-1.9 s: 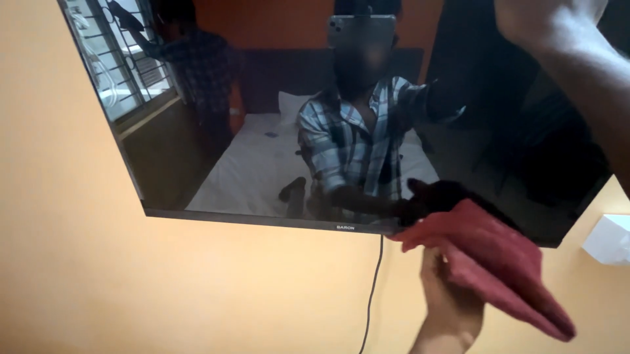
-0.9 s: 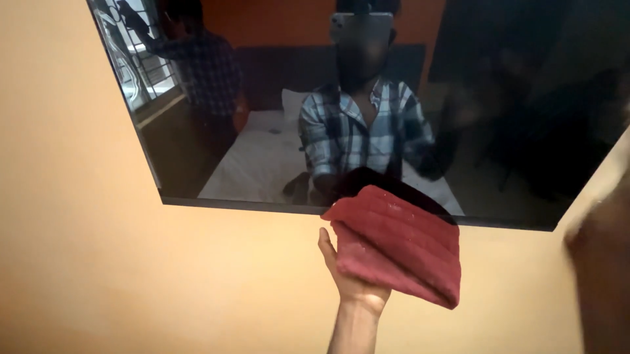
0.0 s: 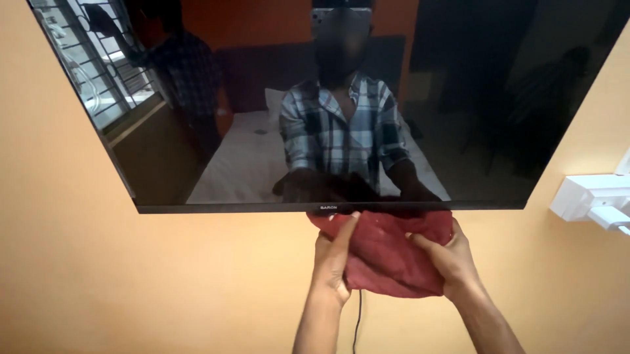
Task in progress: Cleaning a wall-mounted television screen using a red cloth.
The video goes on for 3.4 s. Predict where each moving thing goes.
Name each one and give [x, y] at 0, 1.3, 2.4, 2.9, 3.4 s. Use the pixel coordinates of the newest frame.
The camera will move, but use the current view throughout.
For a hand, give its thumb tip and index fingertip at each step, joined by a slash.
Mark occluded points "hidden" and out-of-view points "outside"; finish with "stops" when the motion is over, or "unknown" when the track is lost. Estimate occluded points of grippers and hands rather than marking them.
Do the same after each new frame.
left hand: [350, 215]/[354, 212] [331, 223]/[347, 215] [291, 193]/[299, 207] unknown
right hand: [412, 233]/[428, 216] [439, 228]/[422, 211] [427, 217]/[417, 205] [431, 215]/[419, 206] [432, 219]/[422, 209]

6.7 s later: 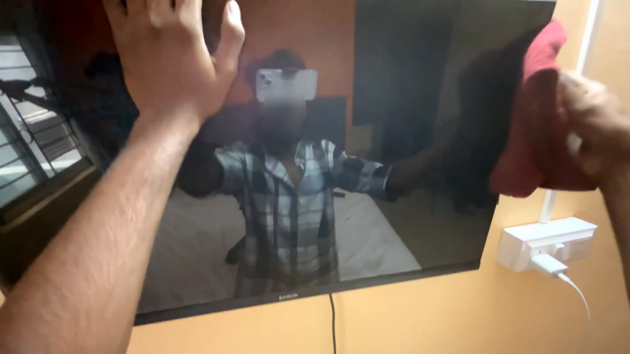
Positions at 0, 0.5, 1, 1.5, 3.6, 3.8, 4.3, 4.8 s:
red cloth: [537, 128] [530, 132] [512, 159] [498, 206] [506, 178] [503, 200] [514, 164] [543, 81]
right hand: [591, 85]/[571, 97] [550, 73]/[524, 84] [529, 112]/[521, 117] [508, 167]/[497, 172] [526, 130]/[511, 129] [520, 159]/[511, 152] [542, 108]/[526, 103] [577, 9]/[556, 11]

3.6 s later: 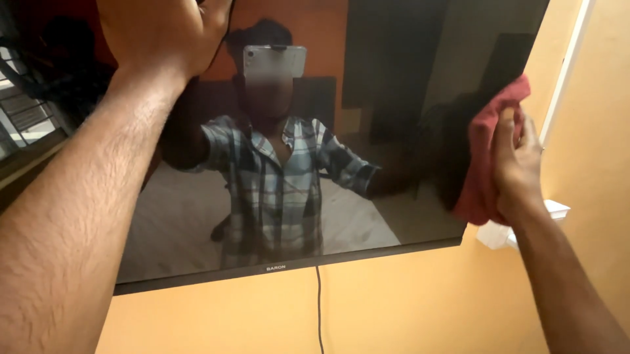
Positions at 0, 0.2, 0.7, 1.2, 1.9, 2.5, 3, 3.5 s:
red cloth: [487, 157] [483, 178] [496, 143] [528, 63] [526, 56] [512, 126] [496, 201] [489, 221]
left hand: outside/[195, 18] outside/[196, 14] outside outside outside outside outside outside
right hand: [509, 110]/[495, 110] [501, 138]/[494, 133] [525, 89]/[511, 85] outside outside [497, 122]/[522, 91] [503, 188]/[499, 186] [500, 223]/[498, 217]

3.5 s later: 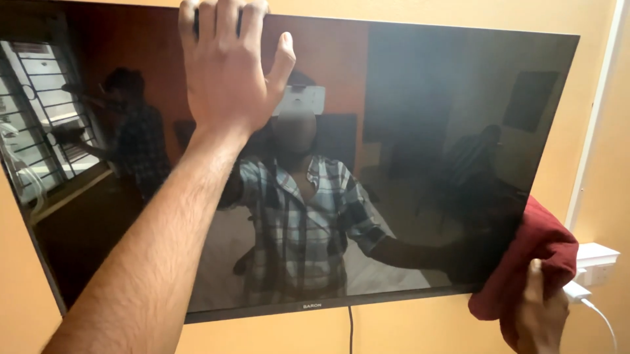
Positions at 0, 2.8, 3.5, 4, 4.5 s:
red cloth: [525, 261] [385, 339] [453, 329] [380, 332] [362, 322]
left hand: [273, 44]/[256, 11] [264, 50]/[233, 31] [278, 45]/[246, 44] [282, 46]/[254, 47] [306, 62]/[276, 68]
right hand: [538, 262]/[535, 256] [420, 323]/[407, 314] [474, 313]/[464, 296] [403, 310]/[397, 292] [379, 301]/[371, 287]

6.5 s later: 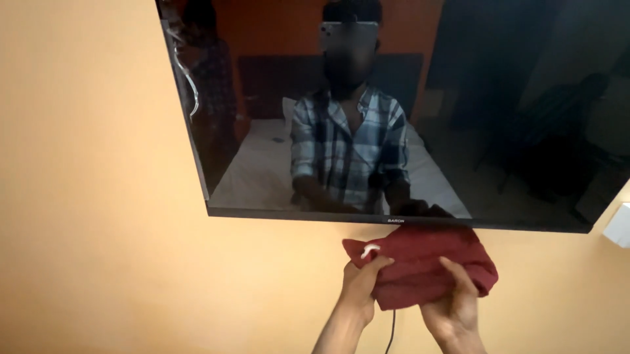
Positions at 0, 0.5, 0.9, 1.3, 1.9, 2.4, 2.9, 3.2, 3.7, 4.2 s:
red cloth: [421, 265] [403, 269] [403, 257] [383, 249] [299, 244] [284, 244] [332, 249] [337, 251] [416, 248] [428, 254]
left hand: [388, 259]/[388, 252] [368, 261]/[362, 248] [363, 241]/[368, 231] [326, 232]/[349, 222] [229, 257]/[256, 228] [303, 232]/[291, 223] [339, 238]/[331, 229] [351, 250]/[346, 245] [440, 298]/[431, 265] [436, 246]/[426, 229]
right hand: [441, 261]/[441, 247] [496, 267]/[454, 254] [456, 245]/[445, 237] [431, 239]/[414, 231] [337, 237]/[326, 233] [325, 238]/[317, 232] [418, 255]/[439, 242] [397, 261]/[400, 249] [421, 282]/[409, 269] [401, 302]/[412, 283]

